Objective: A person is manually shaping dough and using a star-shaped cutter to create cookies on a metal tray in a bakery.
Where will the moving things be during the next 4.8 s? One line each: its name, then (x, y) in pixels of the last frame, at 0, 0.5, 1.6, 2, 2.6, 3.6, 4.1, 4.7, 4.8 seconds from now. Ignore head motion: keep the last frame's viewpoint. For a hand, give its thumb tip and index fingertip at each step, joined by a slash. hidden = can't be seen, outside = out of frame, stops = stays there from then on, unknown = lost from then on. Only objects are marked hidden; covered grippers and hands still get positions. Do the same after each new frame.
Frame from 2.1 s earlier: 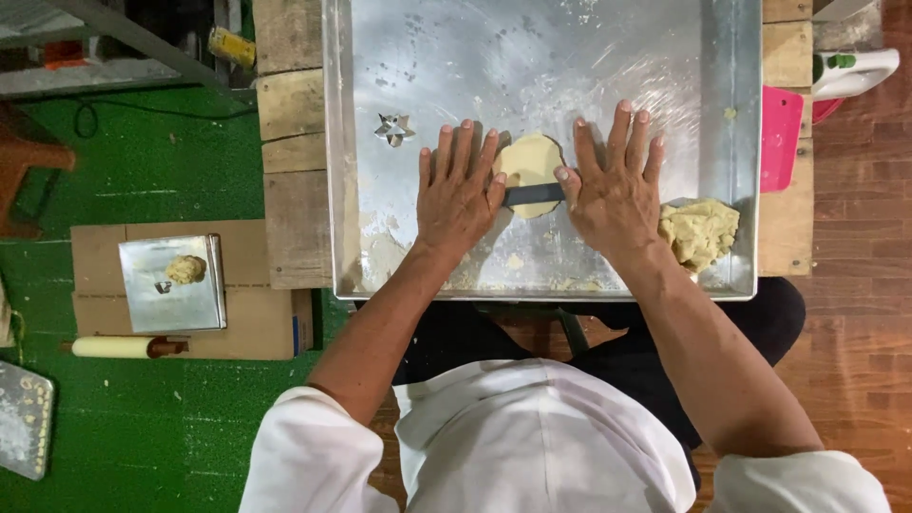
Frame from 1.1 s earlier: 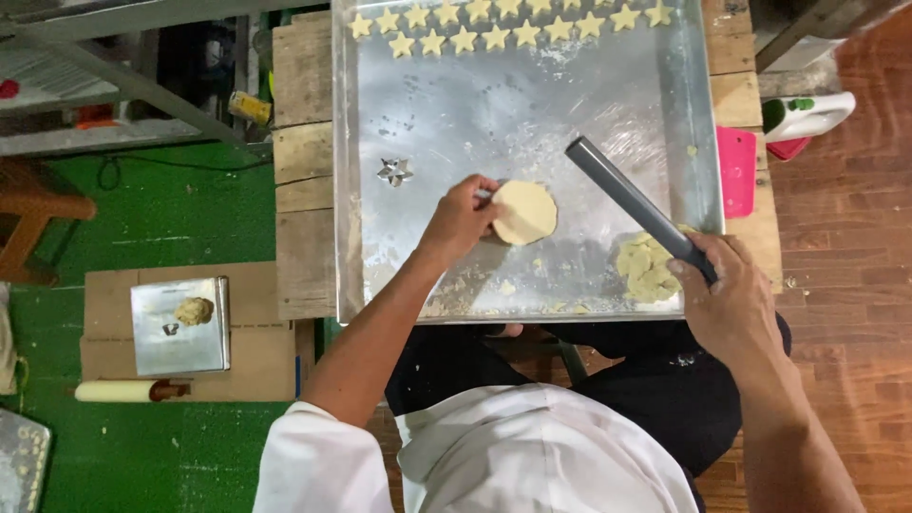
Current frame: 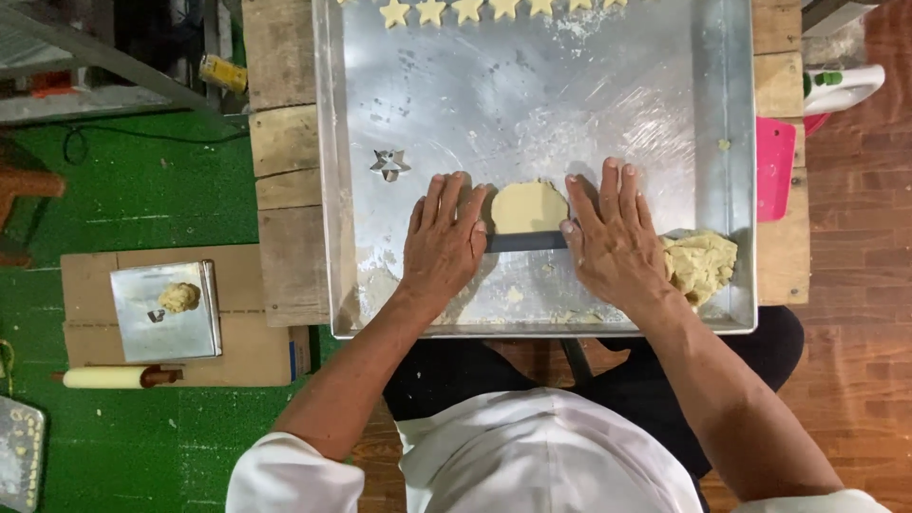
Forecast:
gray pipe rolling pin: (533, 241) (527, 222) (525, 186) (528, 209) (535, 230) (530, 207) (525, 183) (531, 210) (532, 213)
left hand: (478, 223)/(482, 188) (477, 193)/(482, 149) (473, 109)/(469, 77) (483, 165)/(476, 124) (494, 210)/(487, 169) (478, 156)/(474, 120) (465, 106)/(462, 78) (492, 171)/(479, 129) (495, 182)/(483, 138)
right hand: (569, 223)/(571, 183) (572, 182)/(571, 136) (573, 100)/(580, 59) (565, 150)/(575, 104) (569, 196)/(574, 157) (570, 146)/(576, 105) (574, 89)/(576, 61) (562, 152)/(576, 108) (563, 160)/(578, 113)

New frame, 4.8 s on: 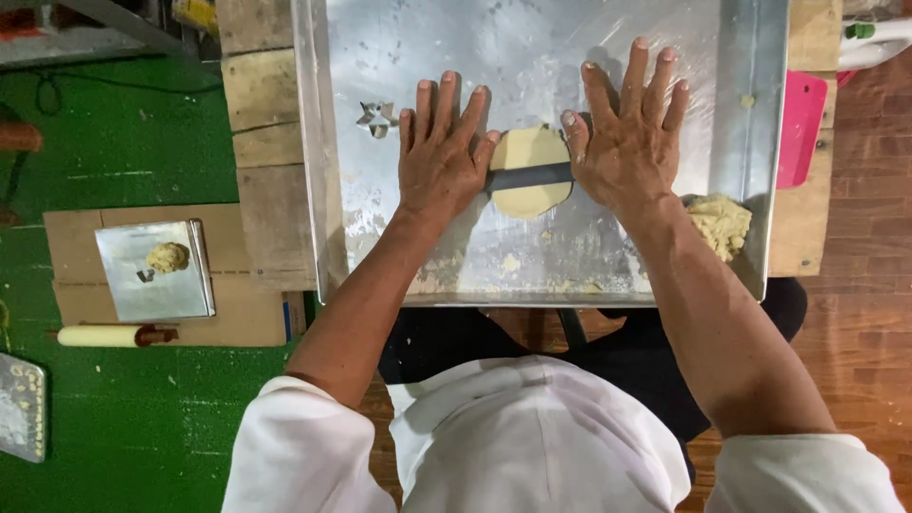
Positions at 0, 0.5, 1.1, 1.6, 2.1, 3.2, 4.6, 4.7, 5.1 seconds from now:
gray pipe rolling pin: (533, 175) (538, 196) (546, 207) (538, 171) (535, 136) (533, 182) (759, 148) (749, 135) (562, 206)
flattened dough piece: (530, 171) (530, 171) (530, 171) (530, 171) (530, 171) (530, 171) (547, 141) (551, 135) (520, 168)
left hand: (494, 140)/(482, 90) (500, 180)/(491, 134) (507, 208)/(493, 158) (492, 132)/(488, 77) (482, 52)/outside (493, 145)/(481, 100) (535, 141)/(527, 146) (542, 133)/(547, 122) (482, 211)/(474, 170)
right hand: (570, 115)/(589, 61) (579, 161)/(587, 120) (578, 180)/(597, 130) (570, 102)/(579, 53) (577, 30)/outside (557, 135)/(577, 83) (758, 244)/(751, 227) (747, 229)/(749, 214) (600, 225)/(596, 198)

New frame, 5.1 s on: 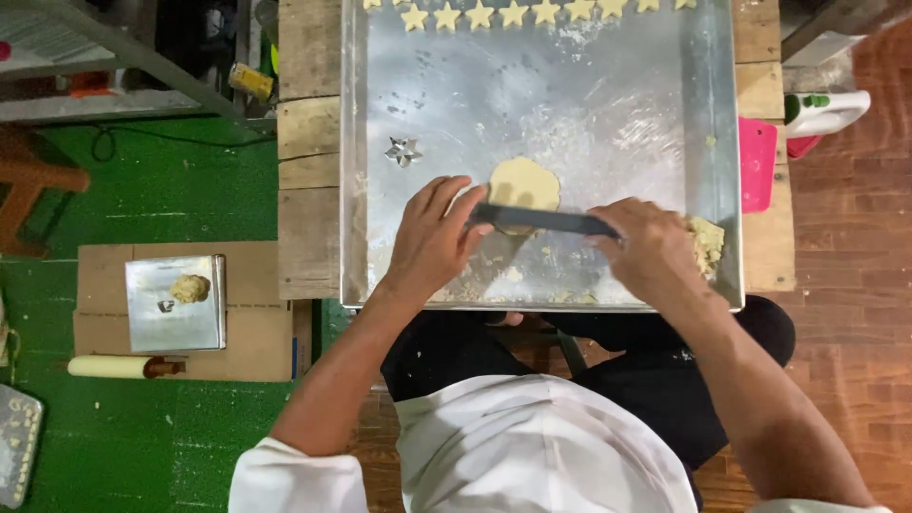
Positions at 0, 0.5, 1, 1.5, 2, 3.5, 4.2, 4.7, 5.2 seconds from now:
gray pipe rolling pin: (559, 222) (540, 230) (534, 213) (531, 180) (531, 165) (531, 231) (528, 196) (526, 169) (528, 203)
left hand: (490, 225)/(483, 190) (491, 234)/(483, 225) (492, 195)/(493, 163) (489, 128)/(487, 92) (477, 89)/(479, 65) (497, 233)/(489, 195) (489, 157)/(476, 118) (472, 96)/(476, 69) (492, 173)/(481, 134)
right hand: (593, 240)/(588, 217) (560, 227)/(557, 209) (569, 181)/(567, 142) (575, 120)/(576, 82) (579, 86)/(578, 64) (551, 224)/(571, 187) (558, 143)/(569, 96) (567, 82)/(573, 58) (550, 159)/(570, 117)

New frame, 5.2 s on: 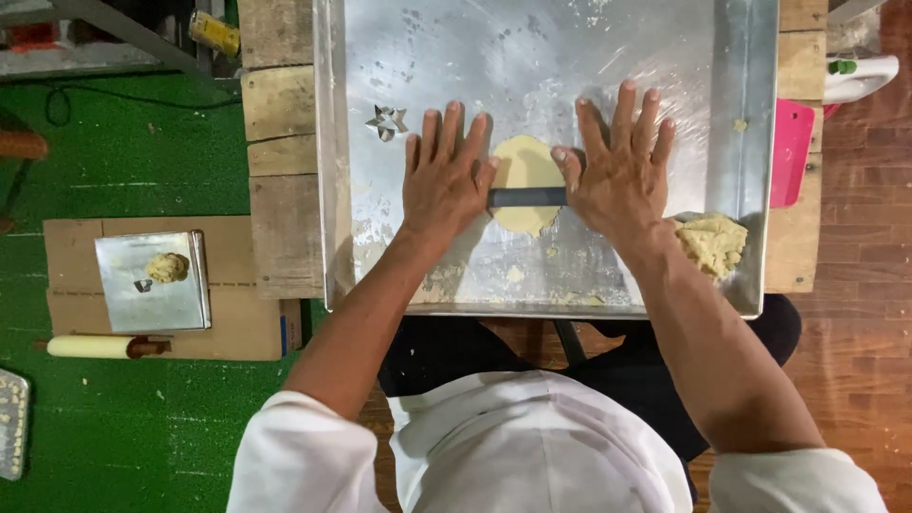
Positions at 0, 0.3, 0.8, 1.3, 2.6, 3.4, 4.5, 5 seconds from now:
gray pipe rolling pin: (534, 197) (538, 222) (535, 174) (536, 198) (543, 222) (534, 161) (522, 268) (514, 263)
metal star cookie cutter: (386, 123) (386, 123) (386, 123) (386, 123) (386, 123) (386, 123) (386, 123) (422, 129)
left hand: (494, 161)/(481, 115) (498, 210)/(486, 169) (487, 104)/(477, 63) (496, 167)/(483, 119) (500, 211)/(486, 171) (488, 81)/(483, 51) (404, 157)/(387, 120) (413, 141)/(412, 127)
right hand: (562, 150)/(586, 98) (564, 196)/(583, 157) (578, 98)/(592, 66) (562, 155)/(582, 108) (563, 194)/(583, 156) (576, 74)/(591, 41) (563, 265)/(560, 248) (561, 267)/(557, 245)

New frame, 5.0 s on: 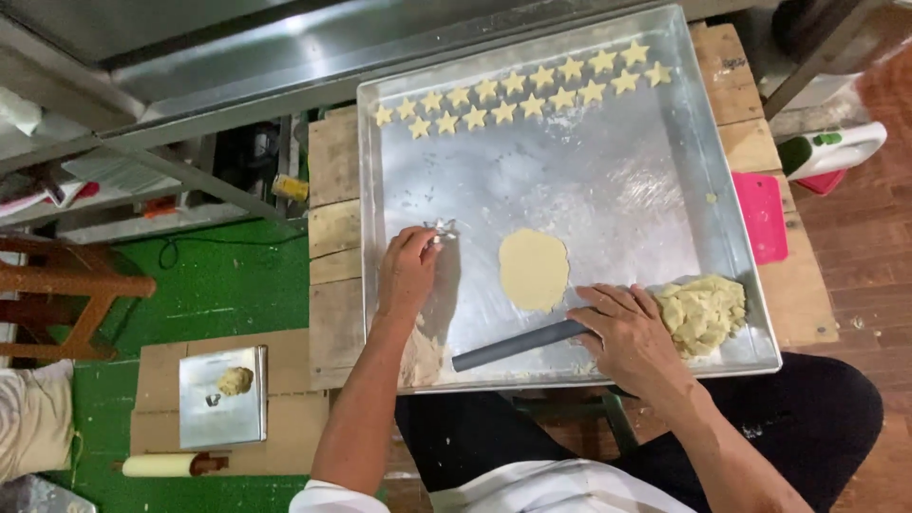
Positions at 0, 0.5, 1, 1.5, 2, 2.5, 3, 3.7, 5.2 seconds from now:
gray pipe rolling pin: (536, 339) (532, 338) (530, 337) (531, 335) (544, 312) (547, 257) (543, 250) (535, 239) (537, 249)
metal star cookie cutter: (442, 232) (519, 246) stops
left hand: (437, 244)/(437, 234) (512, 261)/(511, 250) (508, 259)/(501, 243) (506, 255)/(507, 251) (495, 264)/(499, 262) (492, 248)/(478, 261) (491, 235)/(476, 255) (481, 212)/(472, 243) (487, 235)/(469, 238)
right hand: (580, 339)/(573, 318) (584, 336)/(572, 316) (582, 338)/(573, 315) (580, 338)/(571, 314) (587, 325)/(579, 302) (573, 264)/(568, 246) (574, 257)/(566, 242) (569, 234)/(563, 233) (564, 256)/(560, 239)

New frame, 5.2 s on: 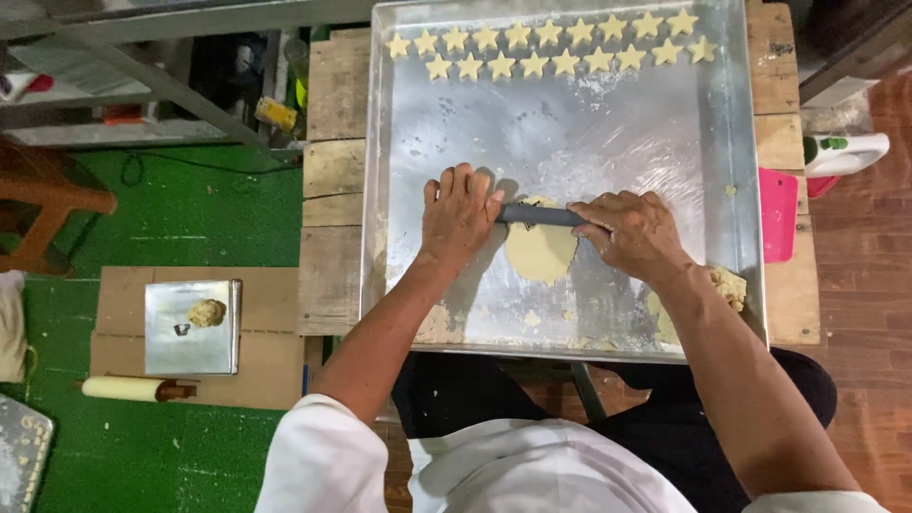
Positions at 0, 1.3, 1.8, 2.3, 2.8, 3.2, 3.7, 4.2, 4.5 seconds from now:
gray pipe rolling pin: (550, 217) (611, 158) (609, 160) (657, 118) (590, 147) (585, 147) (583, 141) stops
metal star cookie cutter: (530, 215) (539, 204) (558, 218) stops
left hand: (501, 195)/(480, 195) (520, 205)/(529, 208) (548, 226)/(550, 227) (530, 236)/(528, 227) (540, 235)/(537, 235) stops
right hand: (576, 227)/(574, 209) (644, 205)/(647, 189) (643, 207)/(647, 191) (616, 216)/(648, 202) (585, 225)/(590, 222) (579, 222)/(586, 219) (574, 215)/(584, 214) stops

